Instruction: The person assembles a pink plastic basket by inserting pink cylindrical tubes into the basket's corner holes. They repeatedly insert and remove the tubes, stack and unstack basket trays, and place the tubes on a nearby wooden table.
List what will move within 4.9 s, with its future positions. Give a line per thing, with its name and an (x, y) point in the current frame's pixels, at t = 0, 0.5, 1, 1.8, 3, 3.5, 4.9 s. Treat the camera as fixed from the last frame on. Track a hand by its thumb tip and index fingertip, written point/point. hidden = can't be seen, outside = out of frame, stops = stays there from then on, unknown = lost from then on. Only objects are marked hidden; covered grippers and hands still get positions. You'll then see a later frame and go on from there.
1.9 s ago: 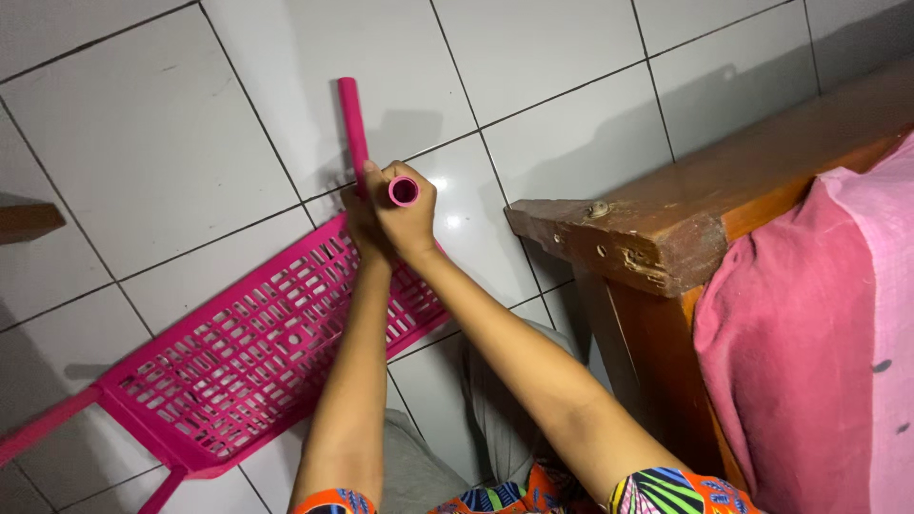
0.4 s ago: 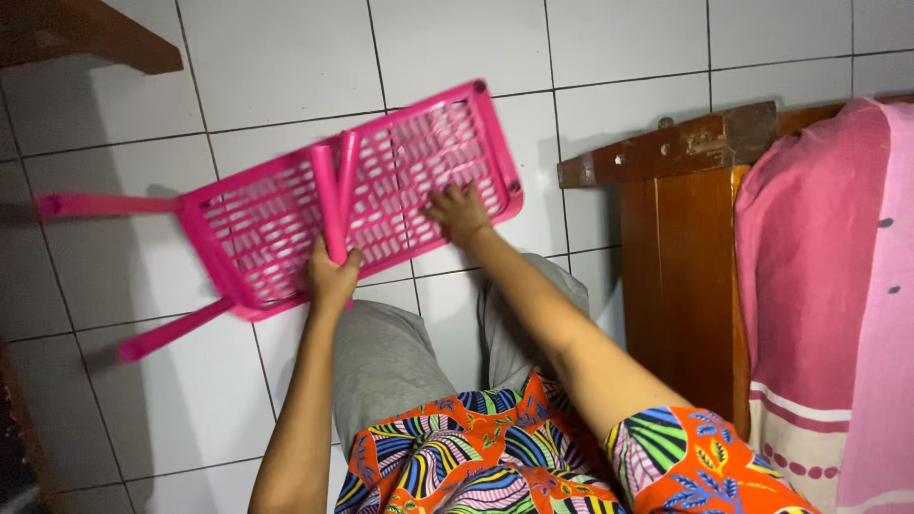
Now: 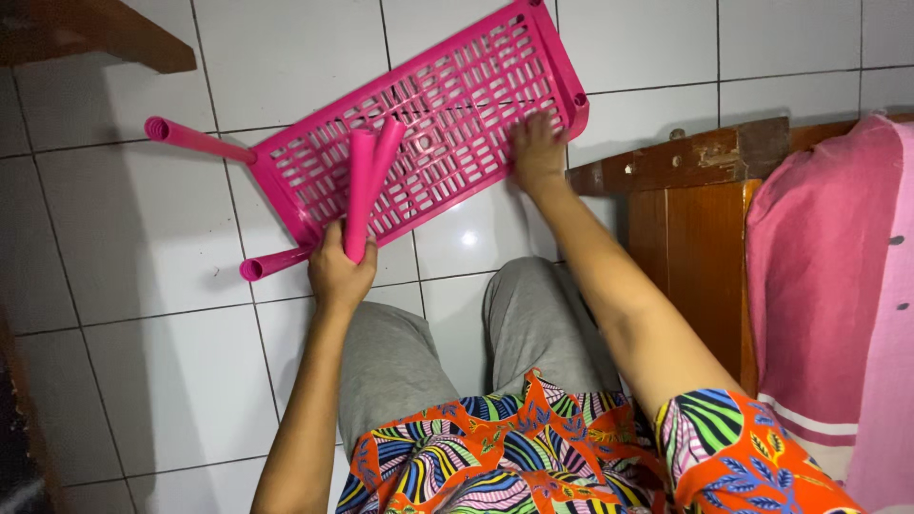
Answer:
pink perforated basket tray: (421, 136) (500, 107) stops
bunch of pink tubes: (364, 188) (333, 220) (255, 264) (348, 214) (348, 206) (337, 252) (287, 150)
pink plastic tube: (277, 261) (277, 261) (356, 271) (395, 264) (391, 252) (399, 227) hidden
pink plastic tube: (200, 141) (200, 141) (200, 141) (200, 141) (200, 141) (200, 141) (314, 173)
left hand: (370, 238)/(353, 225) (342, 274)/(329, 259) (304, 292)/(299, 286) (373, 229)/(381, 226) (392, 230)/(391, 232) (374, 275)/(375, 260) (312, 179)/(319, 166)
right hand: (517, 162)/(519, 123) (309, 279)/(297, 255) (359, 286)/(343, 269) (385, 263)/(389, 258) (375, 248)/(392, 250) (380, 214)/(384, 225) (309, 187)/(309, 175)

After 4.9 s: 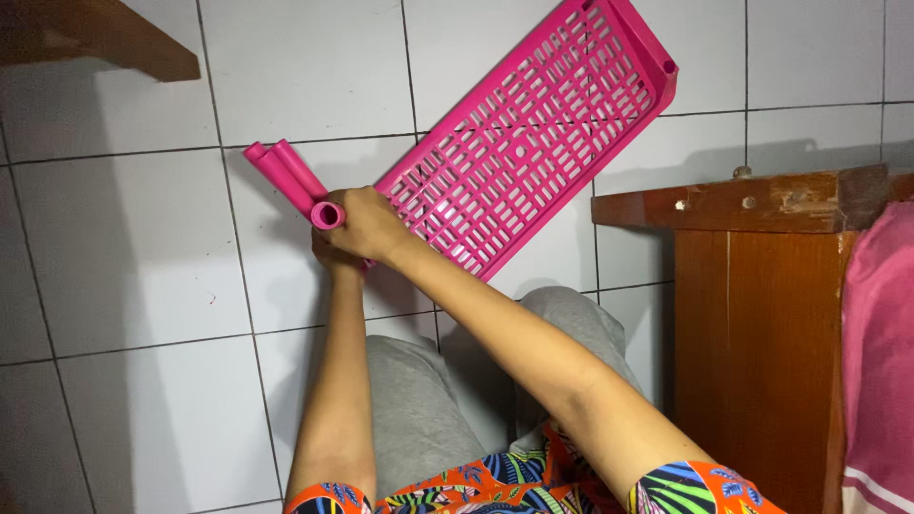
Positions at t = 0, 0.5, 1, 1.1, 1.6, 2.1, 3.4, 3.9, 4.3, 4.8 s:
bunch of pink tubes: (297, 186) (304, 178) (303, 181) (302, 178) (317, 198) (352, 200) outside hidden hidden hidden
pink plastic tube: (330, 216) (332, 206) (332, 217) (329, 210) (364, 188) (402, 261) outside hidden hidden hidden
left hand: (322, 215)/(329, 201) (347, 209)/(334, 204) (328, 219)/(330, 210) (339, 215)/(331, 207) (362, 225)/(343, 216) (385, 248)/(386, 225) outside unknown
right hand: (324, 230)/(324, 217) (328, 229)/(329, 217) (326, 230)/(324, 218) (319, 218)/(323, 208) (347, 204)/(359, 186) (394, 230)/(396, 223) unknown

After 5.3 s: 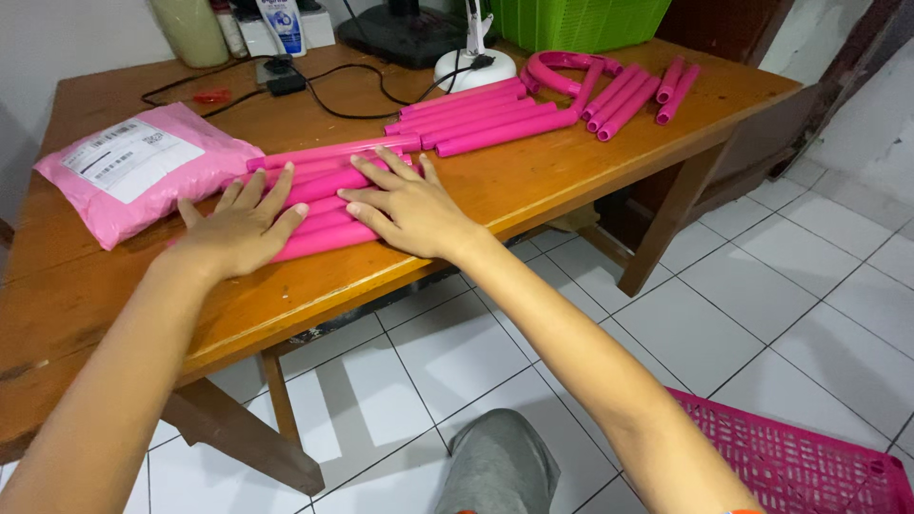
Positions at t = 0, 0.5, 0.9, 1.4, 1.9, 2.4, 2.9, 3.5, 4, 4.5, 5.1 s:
pink perforated basket tray: (793, 464) (793, 464) (793, 464) (793, 464) (793, 464) (793, 464) (727, 441) (722, 420) (673, 390) (666, 407) (665, 407)
left hand: (303, 213)/(288, 169) (306, 201)/(258, 164) (315, 205)/(251, 174) (352, 198)/(299, 156) (589, 309)/(584, 249) (619, 447)/(613, 416) (606, 497)/(616, 473) (596, 431)/(589, 419) (563, 384)/(547, 347) (560, 381)/(545, 344) (549, 380)/(545, 344)
right hand: (352, 213)/(344, 196) (354, 203)/(366, 156) (352, 202)/(359, 163) (358, 199)/(363, 155) (639, 299)/(663, 265) (674, 470)/(698, 448) (682, 495)/(691, 469) (673, 483)/(680, 457) (738, 502)/(753, 487) outside outside

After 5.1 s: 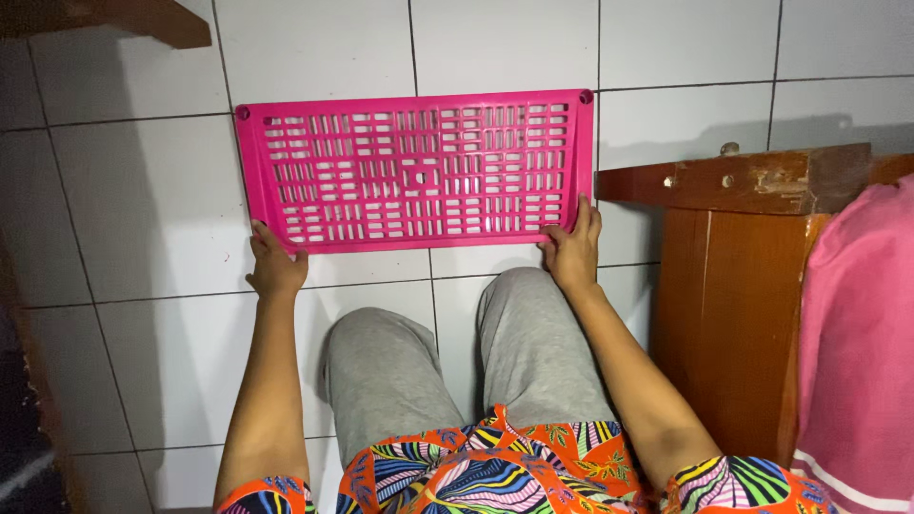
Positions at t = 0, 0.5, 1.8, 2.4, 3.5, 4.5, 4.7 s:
pink perforated basket tray: (418, 174) (417, 179) (440, 224) stops
left hand: (304, 255)/(252, 224) (315, 265)/(261, 231) outside unknown
right hand: (542, 246)/(544, 233) (543, 245)/(541, 225) outside unknown

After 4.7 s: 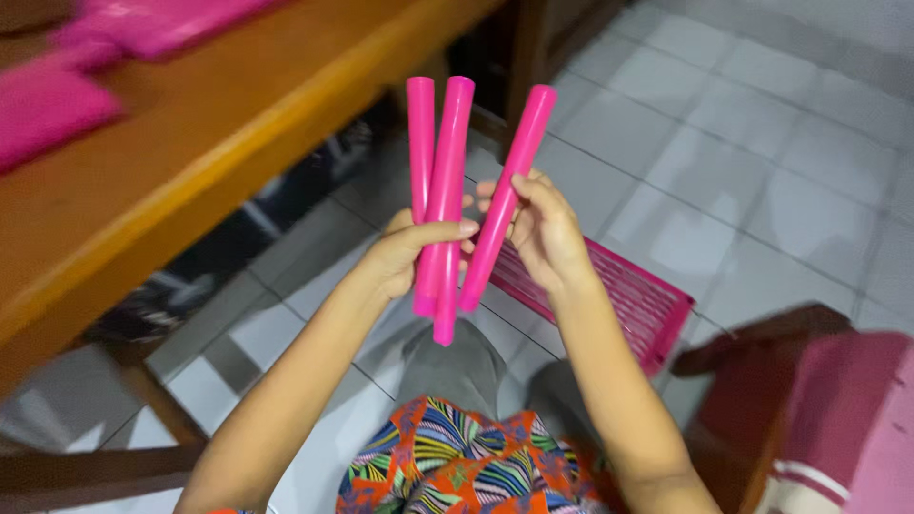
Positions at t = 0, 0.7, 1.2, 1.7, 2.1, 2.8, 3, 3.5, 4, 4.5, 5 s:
bunch of pink tubes: (440, 207) (472, 276) (451, 261) (444, 262) (455, 281) (456, 282) (456, 285) (458, 288) (461, 290) (461, 289) (439, 281)
pink plastic tube: (507, 197) (561, 267) (589, 239) (574, 211) (577, 201) (565, 186) (558, 189) (540, 185) (540, 177) (544, 172) (566, 144)
left hand: (465, 228)/(470, 199) (502, 274)/(503, 270) (486, 254)/(476, 249) (479, 256)/(470, 253) (489, 273)/(481, 269) (491, 271)/(483, 269) (490, 274)/(483, 272) (492, 276)/(482, 272) (495, 277)/(485, 272) (496, 278)/(487, 275) (476, 273)/(468, 269)
right hand: (518, 177)/(507, 175) (556, 269)/(547, 264) (553, 247)/(569, 247) (525, 230)/(529, 230) (528, 231)/(538, 230) (516, 225)/(525, 217) (513, 229)/(520, 226) (511, 231)/(517, 219) (511, 235)/(515, 223) (511, 234)/(518, 222) (524, 237)/(529, 233)

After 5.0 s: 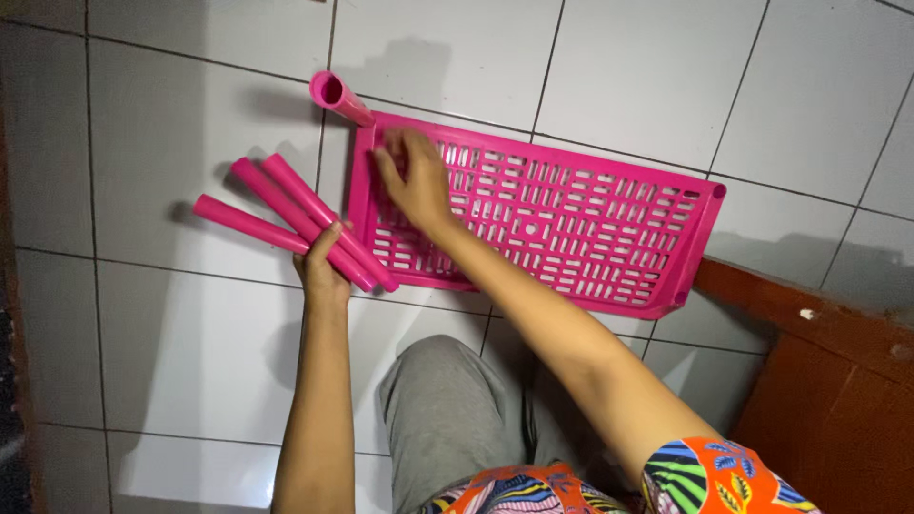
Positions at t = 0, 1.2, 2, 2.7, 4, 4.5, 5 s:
pink perforated basket tray: (531, 221) (531, 221) (531, 221) (531, 221) (531, 221) (510, 195) (433, 181)
bunch of pink tubes: (297, 224) (286, 237) (287, 232) (282, 229) (278, 248) (342, 274) (425, 210)
pink plastic tube: hidden (401, 204) (349, 233) (301, 257) (305, 243) (300, 214) (300, 214)
left hand: (336, 228)/(323, 213) (333, 235)/(319, 230) (333, 242)/(326, 232) (330, 249)/(319, 234) (328, 244)/(319, 239) (378, 268)/(365, 258) (448, 228)/(447, 214)
right hand: (380, 153)/(385, 136) (352, 229)/(352, 213) (344, 249)/(337, 224) (333, 245)/(329, 227) (342, 249)/(340, 209) (479, 236)/(493, 198) (465, 209)/(448, 200)

